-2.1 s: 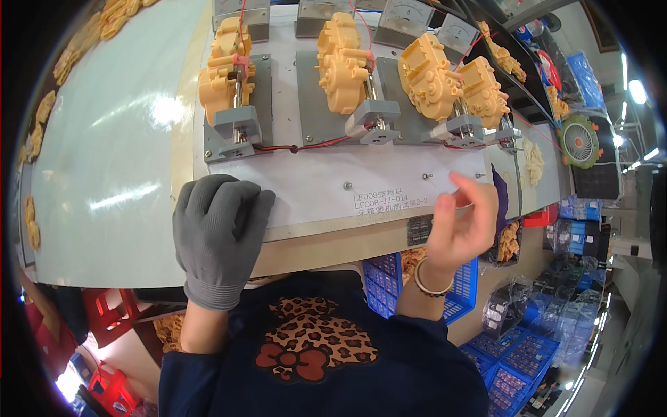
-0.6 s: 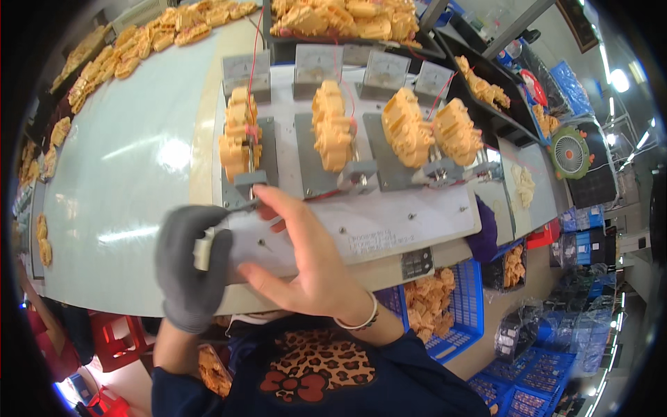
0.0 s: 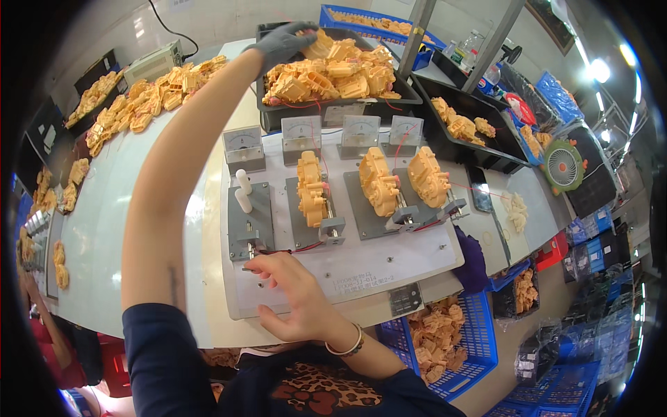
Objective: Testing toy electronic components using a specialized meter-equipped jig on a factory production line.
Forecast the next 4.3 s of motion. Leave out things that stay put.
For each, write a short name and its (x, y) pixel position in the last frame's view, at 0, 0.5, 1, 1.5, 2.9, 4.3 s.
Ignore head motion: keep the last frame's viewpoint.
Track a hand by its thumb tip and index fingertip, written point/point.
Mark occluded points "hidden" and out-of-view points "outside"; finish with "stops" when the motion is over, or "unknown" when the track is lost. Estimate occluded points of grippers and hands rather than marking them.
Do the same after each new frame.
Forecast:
yellow toy gearbox: (311, 188) (311, 188) (311, 188) (311, 188) (338, 44) hidden
left hand: (316, 39)/(316, 33) (225, 245)/(229, 221) (261, 295)/(259, 284) (263, 299)/(261, 287) (347, 39)/(348, 30) (257, 287)/(254, 282)
right hand: (264, 305)/(250, 264) (336, 275)/(339, 271) (334, 283)/(337, 274) (333, 277)/(338, 271) (324, 283)/(335, 251) (392, 268)/(396, 256)

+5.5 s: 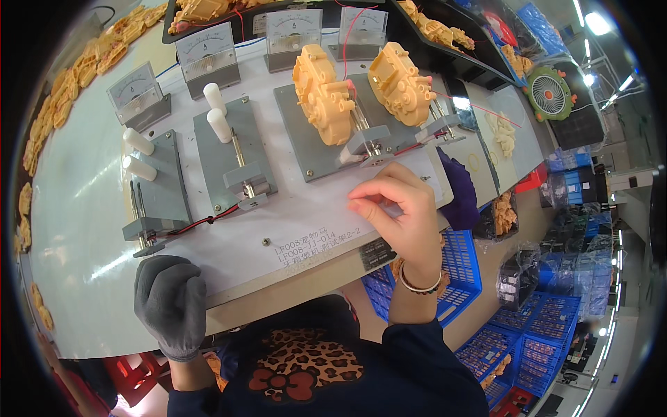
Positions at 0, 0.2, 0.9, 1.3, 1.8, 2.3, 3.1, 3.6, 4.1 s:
yellow toy gearbox: (324, 95) (324, 95) outside outside hidden hidden hidden hidden hidden
metal sliding probe plunger: (373, 150) (373, 150) (371, 168) (372, 166) (373, 151) stops
left hand: (193, 278)/(187, 271) (192, 283)/(185, 276) outside outside (145, 199)/(151, 161) (186, 274)/(183, 266) (199, 282)/(188, 271) stops
right hand: (353, 205)/(359, 196) (355, 204)/(359, 199) (356, 201)/(371, 181) (358, 204)/(372, 178) (425, 187)/(438, 173) (423, 175)/(427, 179) (429, 176)/(433, 166) (429, 173)/(428, 170) (427, 174)/(426, 171)

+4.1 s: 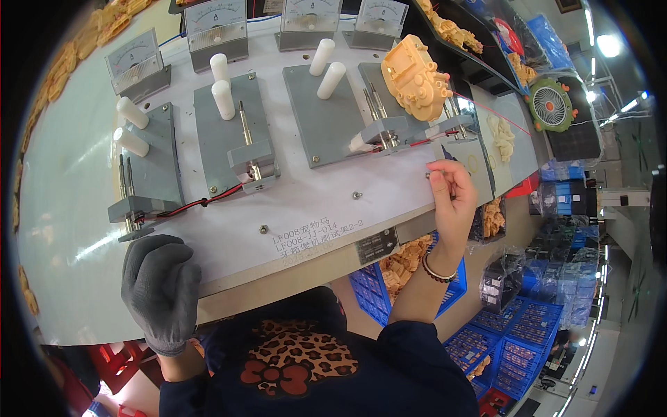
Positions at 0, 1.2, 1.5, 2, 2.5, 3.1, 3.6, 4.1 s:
yellow toy gearbox: (416, 78) outside hidden hidden hidden hidden hidden hidden
yellow toy gearbox: hidden hidden hidden hidden (96, 58) (96, 58) (83, 63) (121, 234)
metal sliding probe plunger: (462, 129) (470, 150) (457, 144) (456, 129) stops
right hand: (430, 171)/(429, 168) (437, 160)/(454, 162) (425, 154)/(441, 154) (302, 267)/(305, 263) (306, 235)/(305, 222) (300, 254)/(298, 239) (300, 283)/(295, 267) (296, 269)/(294, 252)

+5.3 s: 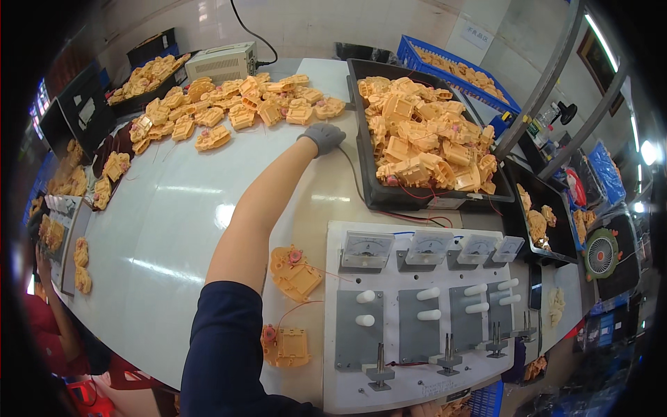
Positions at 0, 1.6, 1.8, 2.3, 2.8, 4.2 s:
yellow toy gearbox: hidden (132, 256) (132, 256) (182, 301) (234, 389) (269, 407)
yellow toy gearbox: hidden (238, 222) (249, 252) stops
yellow toy gearbox: hidden (215, 201) (269, 360) stops
yellow toy gearbox: hidden (163, 215) (182, 239) (198, 310) stops
black cable: (352, 169) (276, 213) stops
left hand: (334, 142)/(334, 141) (209, 200)/(204, 182) (188, 203)/(183, 186) (179, 261)/(171, 244) (238, 354)/(215, 327) (209, 370)/(254, 362)
right hand: (398, 393)/(403, 383) (403, 395)/(408, 384) (400, 406)/(405, 393) (399, 408)/(402, 403) (366, 401)/(391, 375) (467, 360)/(468, 361)

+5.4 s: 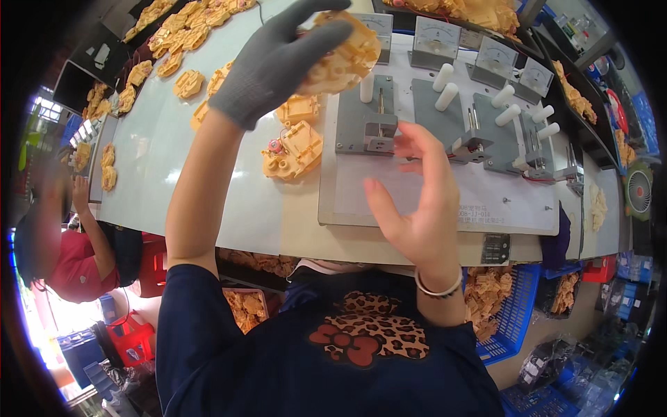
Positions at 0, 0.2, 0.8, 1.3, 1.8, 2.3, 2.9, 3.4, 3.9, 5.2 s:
yellow toy gearbox: (293, 152) (293, 152) (301, 151) (226, 116) (276, 86) (253, 120) (318, 141) (256, 126) (242, 136) (235, 143)
yellow toy gearbox: (339, 54) (375, 58) (370, 83) stops
left hand: (360, 20)/(350, 1) (397, 46)/(358, 27) (309, 170)/(305, 123) (237, 136)/(216, 105) (233, 92)/(306, 69) (220, 133)/(274, 72) (298, 155)/(331, 101) (186, 132)/(282, 112) (209, 129)/(261, 109) (211, 136)/(259, 115)
right hand: (386, 184)/(408, 134) (371, 186)/(392, 136) (492, 196)/(526, 163) (409, 208)/(433, 177) (386, 207)/(403, 193) (473, 193)/(486, 189) (449, 205)/(454, 205) (461, 183)/(494, 146) (322, 170)/(326, 124) (359, 181)/(393, 109)

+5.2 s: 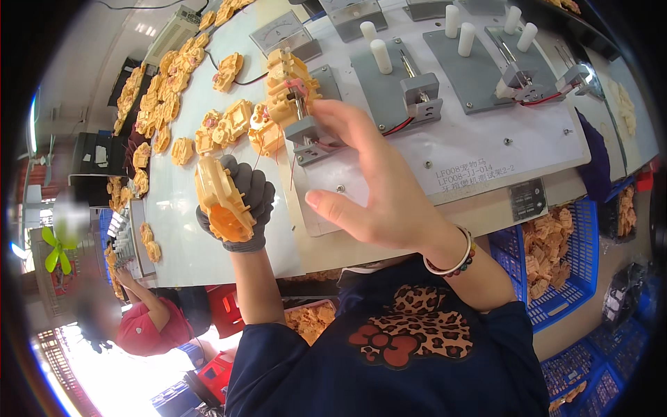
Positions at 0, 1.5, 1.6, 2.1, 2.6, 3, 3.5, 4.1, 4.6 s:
yellow toy gearbox: (223, 198) (357, 22) (374, 28) (383, 51) (383, 51) (383, 51) (383, 51) (383, 51) hidden
yellow toy gearbox: (266, 129) (266, 129) (266, 129) (266, 129) (282, 134) (217, 154) (215, 169) (273, 207) (389, 102)
metal sliding probe plunger: (521, 81) (521, 81) (521, 81) (521, 81) (523, 84) (535, 104) (533, 101) (528, 98) (529, 106)
left hand: (196, 205)/(226, 169) outside outside outside (287, 157)/(266, 129) (235, 195)/(214, 146) (192, 192)/(210, 132) (261, 246)/(254, 221) (386, 93)/(419, 59)
right hand: (318, 196)/(320, 108) (432, 169)/(428, 125) (432, 171)/(428, 126) (463, 166)/(477, 105) (517, 114)/(533, 75) (530, 143)/(543, 101) (529, 144)/(542, 101) (520, 145)/(533, 98) (514, 148)/(524, 108)

